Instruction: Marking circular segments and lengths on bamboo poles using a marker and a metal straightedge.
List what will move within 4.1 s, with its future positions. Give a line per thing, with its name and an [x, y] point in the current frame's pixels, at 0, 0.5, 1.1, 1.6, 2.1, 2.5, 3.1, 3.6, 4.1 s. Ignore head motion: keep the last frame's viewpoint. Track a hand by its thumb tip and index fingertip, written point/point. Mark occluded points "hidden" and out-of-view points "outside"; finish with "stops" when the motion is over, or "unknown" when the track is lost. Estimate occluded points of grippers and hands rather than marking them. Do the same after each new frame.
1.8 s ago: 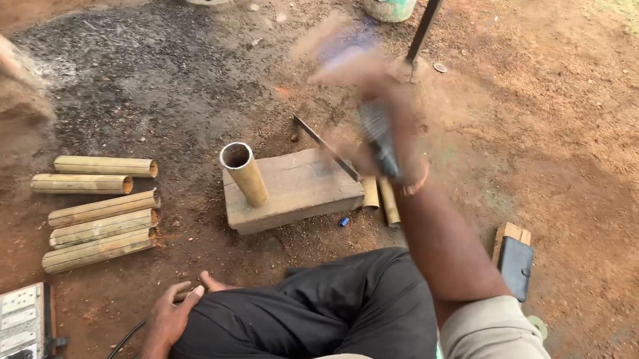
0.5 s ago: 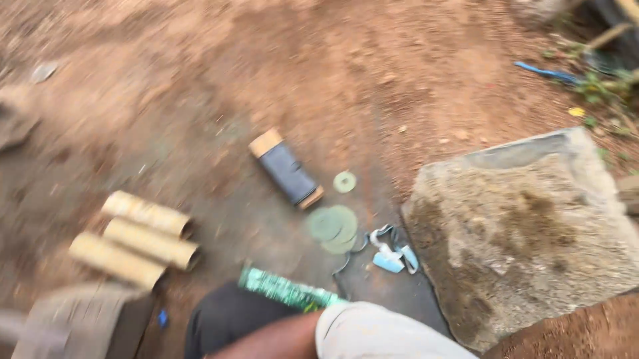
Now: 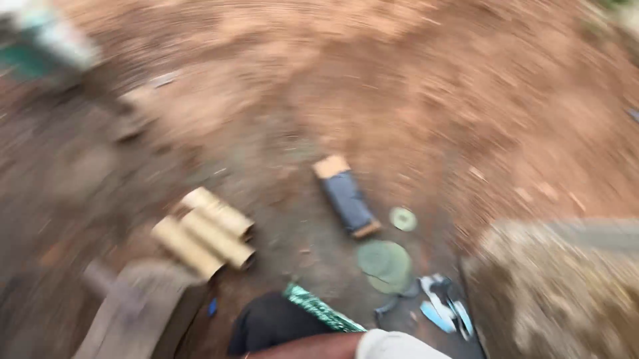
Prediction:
black marker with blue tip: hidden outside [195, 338] [38, 342] outside outside outside outside outside

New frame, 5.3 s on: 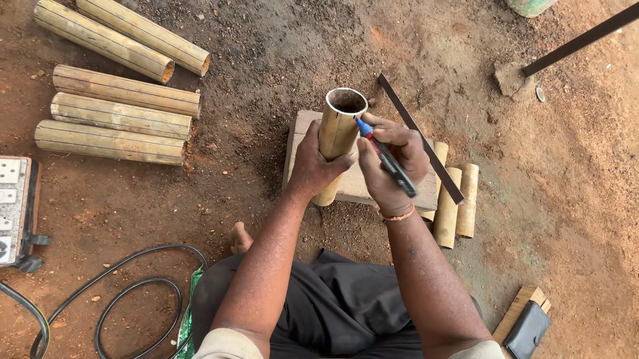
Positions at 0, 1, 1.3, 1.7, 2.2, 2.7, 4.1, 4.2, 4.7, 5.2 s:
hollow bamboo tube: [335, 146] [328, 147] [327, 149] [327, 148] [326, 147] [322, 147] [322, 147] [322, 147] [323, 142] [321, 137]
black marker with blue tip: [386, 158] [380, 156] [378, 157] [378, 158] [376, 155] [373, 156] [373, 151] [384, 159] [386, 234] [387, 218]
left hand: [358, 155]/[338, 125] [354, 152]/[335, 124] [353, 153]/[334, 123] [355, 153]/[329, 121] [349, 150]/[325, 122] [345, 145]/[326, 119] [343, 145]/[330, 117] [341, 144]/[327, 119] [340, 145]/[326, 113] [343, 140]/[325, 111]
right hand: [363, 138]/[383, 135] [354, 137]/[372, 135] [354, 138]/[371, 135] [355, 138]/[372, 137] [352, 138]/[369, 136] [351, 138]/[368, 134] [351, 135]/[365, 134] [358, 144]/[371, 142] [362, 226]/[372, 215] [375, 210]/[372, 195]

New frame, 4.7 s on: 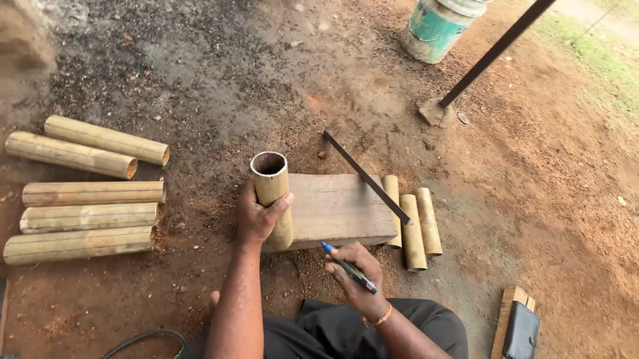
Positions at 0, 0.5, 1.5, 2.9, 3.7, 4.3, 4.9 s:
black marker with blue tip: [349, 268] [345, 253] [340, 229] [330, 245] [331, 242] [404, 193] [393, 203]
left hand: [290, 198]/[273, 174] [292, 194]/[272, 172] [299, 199]/[281, 174] [300, 199]/[285, 177] [303, 203]/[285, 176] [302, 205]/[284, 178] [299, 204]/[283, 182]
right hand: [326, 267]/[333, 254] [333, 249]/[328, 236] [319, 222]/[327, 214] [311, 240]/[318, 229] [310, 239]/[317, 229] [386, 179]/[396, 172] [373, 186]/[389, 179]

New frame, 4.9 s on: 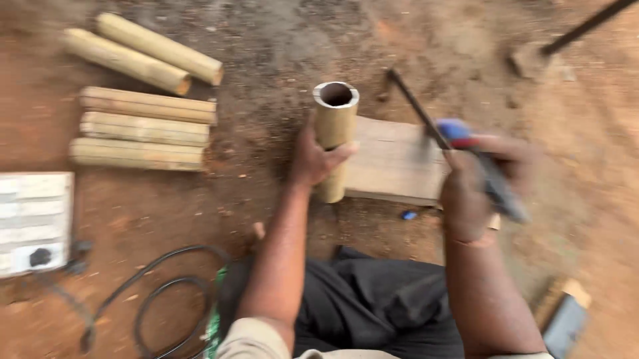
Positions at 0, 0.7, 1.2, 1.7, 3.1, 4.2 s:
hollow bamboo tube: [333, 140] [336, 139] [329, 141] [323, 143] [312, 144] [311, 143]
black marker with blue tip: [482, 172] [379, 150] [390, 151] [370, 152] [363, 153] [352, 149]
left hand: [355, 147]/[341, 118] [359, 146]/[338, 109] [353, 145]/[326, 108] [349, 143]/[329, 107] [321, 138]/[312, 99] [327, 139]/[316, 100]
right hand: [461, 145]/[487, 141] [356, 134]/[372, 130] [365, 136]/[382, 133] [345, 138]/[362, 132] [337, 139]/[353, 134] [327, 132]/[341, 131]

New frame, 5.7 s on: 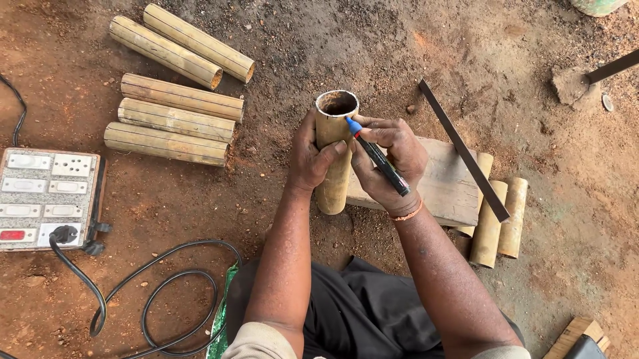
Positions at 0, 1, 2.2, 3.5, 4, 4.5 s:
hollow bamboo tube: [334, 150] [335, 149] [355, 154] [353, 147] [357, 145] [320, 144]
black marker with blue tip: [377, 157] [372, 158] [479, 171] [387, 192] [401, 196] [438, 217]
metal straightedge: [463, 151] [463, 151] [458, 144] [420, 169] [420, 169] [433, 167]
left hand: [343, 143]/[336, 107] [354, 142]/[332, 110] [378, 183]/[371, 143] [367, 169]/[359, 118] [369, 165]/[362, 114] [325, 152]/[325, 139]
right hand: [350, 140]/[367, 138] [349, 141]/[363, 136] [481, 177]/[482, 162] [363, 174]/[381, 170] [377, 178]/[392, 173] [431, 215]/[439, 199]

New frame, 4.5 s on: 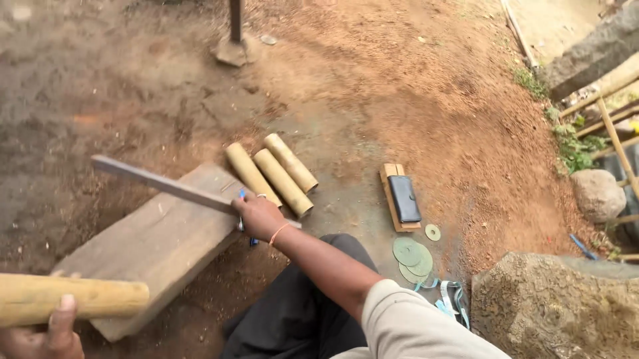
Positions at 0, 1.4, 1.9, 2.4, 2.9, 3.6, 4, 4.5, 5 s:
hollow bamboo tube: [55, 300] [117, 256] [113, 268] [123, 275] [122, 271] [83, 273] [79, 282] [87, 276] [71, 286]
black marker with blue tip: [247, 215] [227, 300] [190, 264] [58, 260] [32, 283] [184, 294] [222, 259] [181, 259] [197, 237]
metal straightedge: [195, 193] [93, 288] [108, 294] [123, 306] [131, 303] [97, 299] [99, 307] [138, 298] [122, 305]
left hand: [71, 300]/[58, 289] [67, 295]/[86, 260] [69, 304]/[85, 265] [77, 309]/[98, 268] [70, 303]/[90, 267] [40, 319]/[64, 273] [26, 334]/[65, 276] [28, 319]/[80, 261] [15, 325]/[61, 268]
right hand: [240, 220]/[232, 205] [219, 307]/[204, 289] [172, 271]/[156, 258] [31, 277]/[20, 265] [11, 297]/outside [170, 305]/[162, 296] [205, 280]/[198, 267] [170, 274]/[160, 255] [234, 205]/[223, 189]

